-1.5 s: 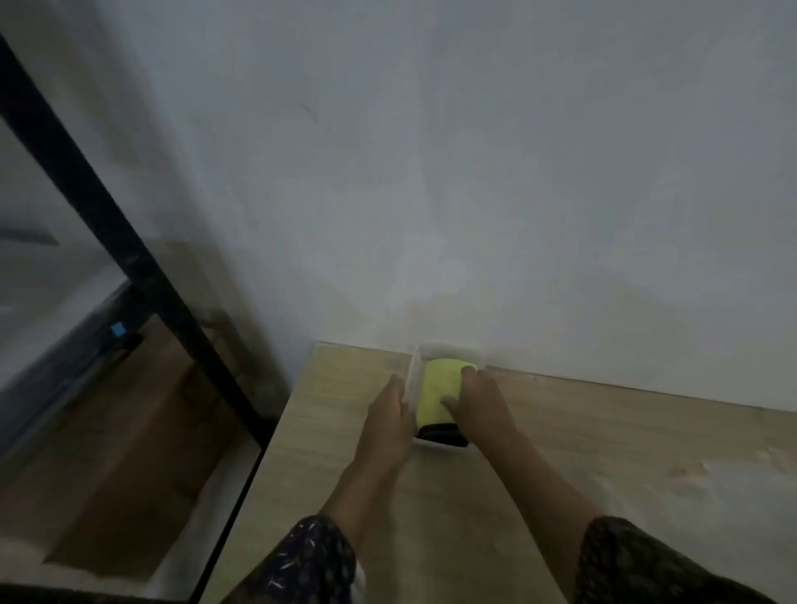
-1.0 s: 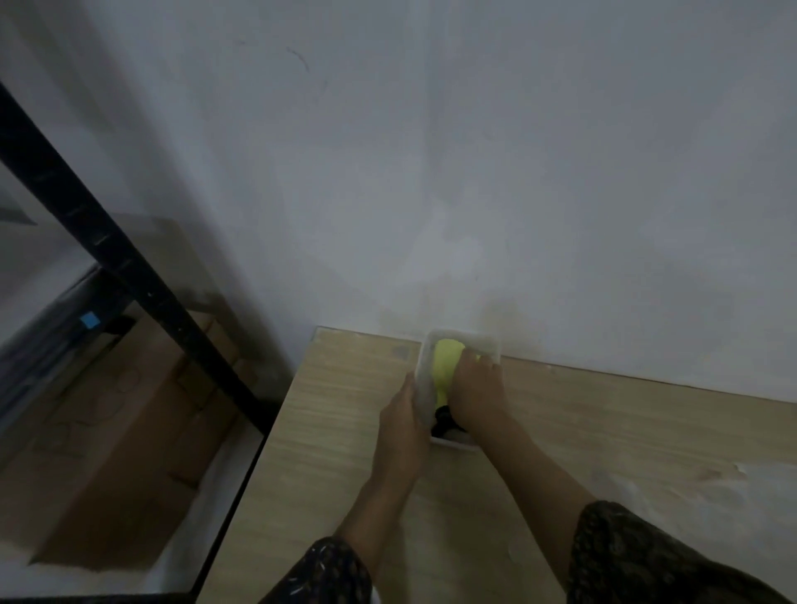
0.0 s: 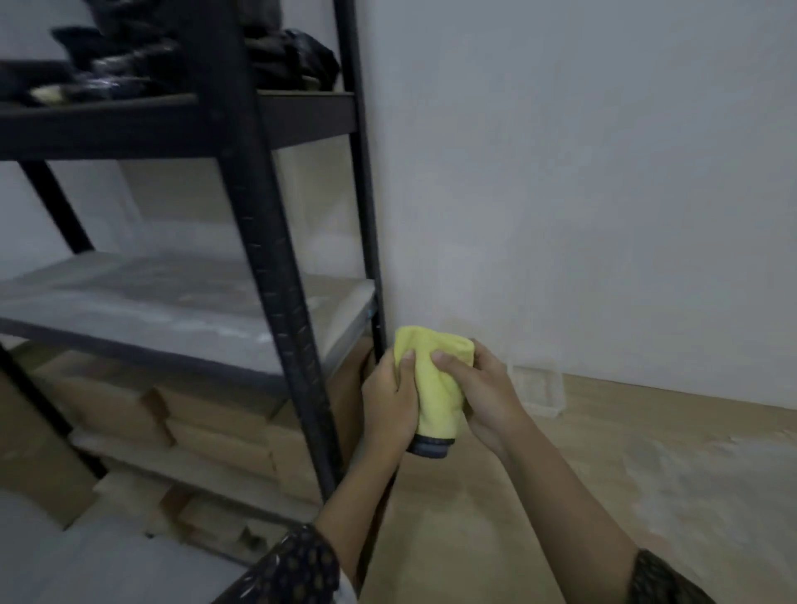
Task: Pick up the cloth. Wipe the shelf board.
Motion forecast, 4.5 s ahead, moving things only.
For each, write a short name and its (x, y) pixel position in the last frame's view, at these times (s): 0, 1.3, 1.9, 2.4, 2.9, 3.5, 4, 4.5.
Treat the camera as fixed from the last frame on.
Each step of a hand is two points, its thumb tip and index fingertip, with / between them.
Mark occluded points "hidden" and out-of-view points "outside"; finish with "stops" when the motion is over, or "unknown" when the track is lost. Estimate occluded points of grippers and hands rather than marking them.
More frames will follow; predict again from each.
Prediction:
yellow cloth with dark trim: (435, 390) (140, 284) (185, 304) (297, 379) (255, 368) (262, 365) (249, 368) (241, 377)
left hand: (407, 350)/(417, 363) (112, 247)/(118, 266) (169, 277)/(172, 281) (204, 299)/(210, 298) (204, 303)/(214, 312) (206, 308)/(213, 320) stops
right hand: (432, 356)/(436, 347) (190, 235)/(189, 233) (202, 261)/(190, 214) (315, 339)/(322, 337) (276, 331)/(275, 303) (264, 335)/(265, 322) (273, 317)/(292, 274) (251, 351)/(250, 332)

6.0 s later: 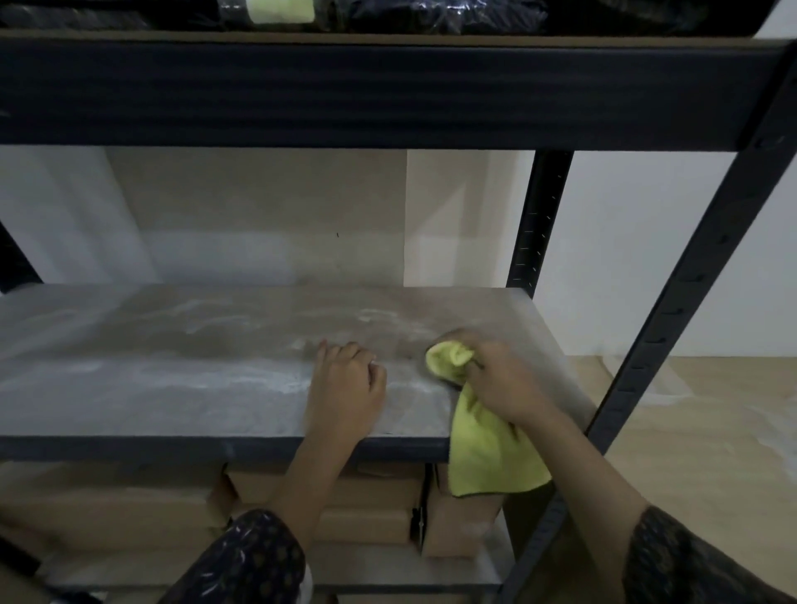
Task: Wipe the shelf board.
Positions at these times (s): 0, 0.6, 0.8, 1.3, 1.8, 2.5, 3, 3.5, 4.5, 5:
yellow cloth with dark trim: (482, 426) (476, 433) (486, 404) (467, 425) (454, 445) (461, 455) (478, 394) (478, 418) (453, 408) (457, 384)
left hand: (370, 360)/(372, 372) (369, 359)/(372, 371) (369, 359)/(373, 370) (369, 365)/(373, 363) (369, 360)/(373, 366) (416, 378)/(437, 365) (455, 334)/(457, 311) (522, 392)/(521, 349) (498, 369)/(492, 332) (470, 317)/(476, 305)
right hand: (473, 361)/(442, 335) (453, 380)/(422, 360) (514, 317)/(501, 294) (434, 364)/(408, 338) (455, 390)/(428, 356) (450, 382)/(444, 365) (520, 304)/(522, 258) (564, 366)/(560, 315) (522, 363)/(546, 328) (526, 366)/(552, 332)

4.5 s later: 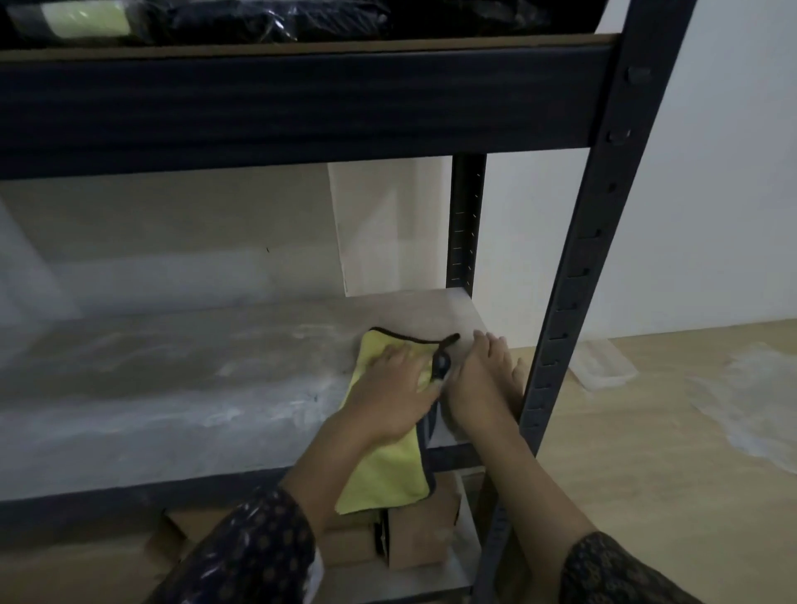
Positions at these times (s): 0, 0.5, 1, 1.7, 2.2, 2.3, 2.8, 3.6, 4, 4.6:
yellow cloth with dark trim: (391, 421) (404, 392) (384, 373) (354, 358) (371, 361) (367, 357) (345, 342) (366, 406) (253, 412) (277, 394)
left hand: (433, 376)/(427, 337) (410, 322)/(417, 309) (385, 298)/(396, 283) (334, 316)/(330, 312) (410, 383)/(394, 330) (390, 371)/(386, 332) (340, 351)/(349, 334) (394, 410)/(394, 376) (276, 416)/(288, 391) (294, 393)/(298, 375)
right hand: (457, 366)/(480, 328) (463, 368)/(487, 331) (455, 376)/(487, 332) (456, 380)/(485, 332) (465, 371)/(482, 337) (466, 369)/(481, 340) (463, 366)/(481, 340) (455, 369)/(458, 336) (458, 367)/(462, 339) (466, 355)/(469, 322)

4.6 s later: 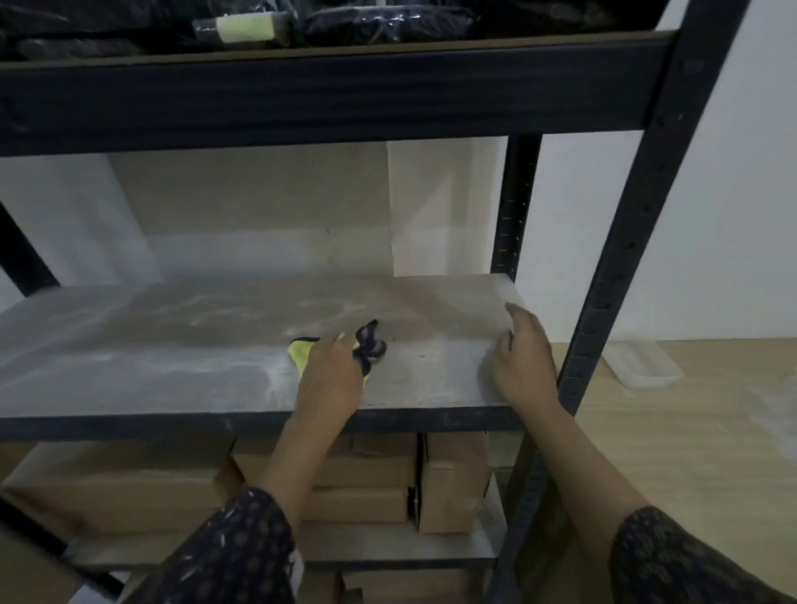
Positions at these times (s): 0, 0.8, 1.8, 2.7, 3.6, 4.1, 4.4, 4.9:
yellow cloth with dark trim: (334, 355) (476, 336) (523, 332) (456, 353) (422, 318) (517, 345) (492, 395) (453, 360)
left hand: (348, 355)/(352, 341) (472, 349)/(501, 333) (531, 338)/(554, 340) (469, 352)/(488, 336) (441, 307)/(447, 288) (523, 359)/(554, 352) (472, 407)/(515, 416) (449, 369)/(476, 357)
right hand: (508, 332)/(512, 303) (561, 328)/(614, 292) stops

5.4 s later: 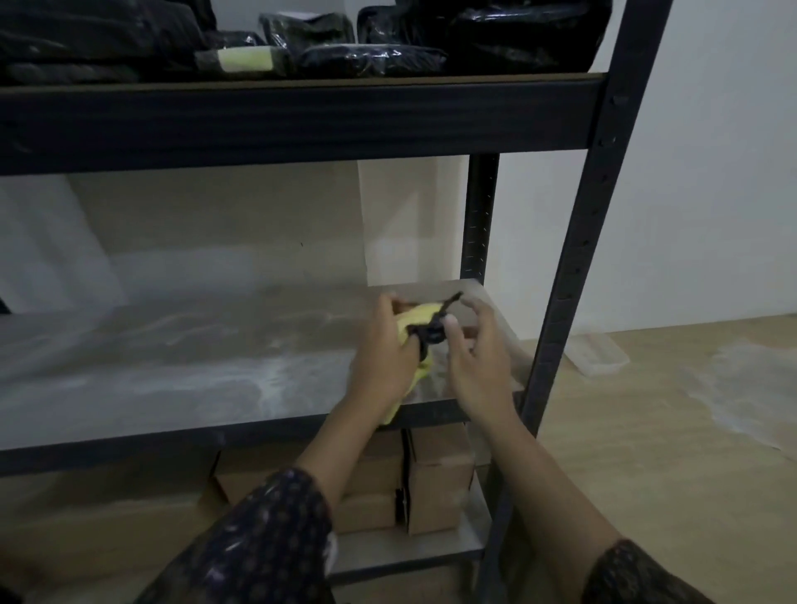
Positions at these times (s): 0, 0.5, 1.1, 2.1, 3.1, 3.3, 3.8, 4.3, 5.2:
yellow cloth with dark trim: (417, 339) (466, 358) (448, 310) (435, 303) (349, 297) (318, 300) (351, 323) (355, 353) (254, 414)
left hand: (413, 332)/(412, 303) (368, 348)/(356, 329) (351, 354)/(346, 350) (219, 355)/(222, 372) (220, 357)/(231, 376) (219, 357)/(233, 376) (220, 359)/(227, 382) (218, 358)/(226, 375) (191, 343)/(213, 339)
right hand: (445, 315)/(445, 308) (427, 340)/(449, 316) (424, 303)/(427, 299) (410, 305)/(418, 301) (334, 302)/(336, 290) (301, 308)/(291, 297) (339, 316)/(327, 309) (349, 334)/(334, 323) (250, 389)/(242, 369)

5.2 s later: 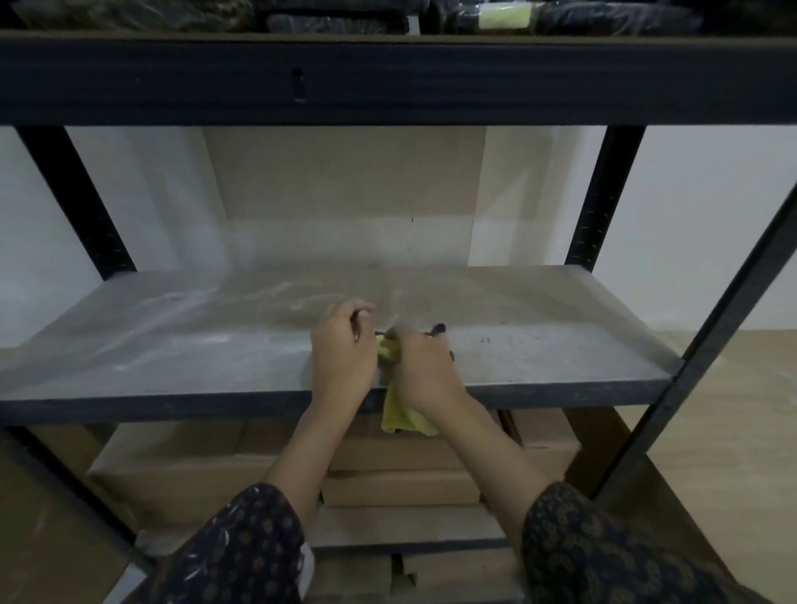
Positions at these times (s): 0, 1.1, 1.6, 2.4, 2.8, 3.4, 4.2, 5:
yellow cloth with dark trim: (406, 380) (433, 345) (423, 343) (423, 324) (303, 336) (400, 297) (409, 274) (407, 307)
left hand: (358, 307)/(372, 305) (465, 347)/(461, 327) (455, 325)/(440, 308) (455, 326)/(457, 311) (326, 322)/(313, 314) (436, 305)/(428, 286) (433, 277)/(429, 268) (425, 319)/(424, 303)
right hand: (405, 355)/(390, 336) (523, 333)/(522, 323) (499, 320)/(499, 308) (505, 323)/(505, 319) (496, 327)/(497, 311) (479, 309)/(478, 294) (470, 303)/(476, 284) (473, 303)/(475, 287)

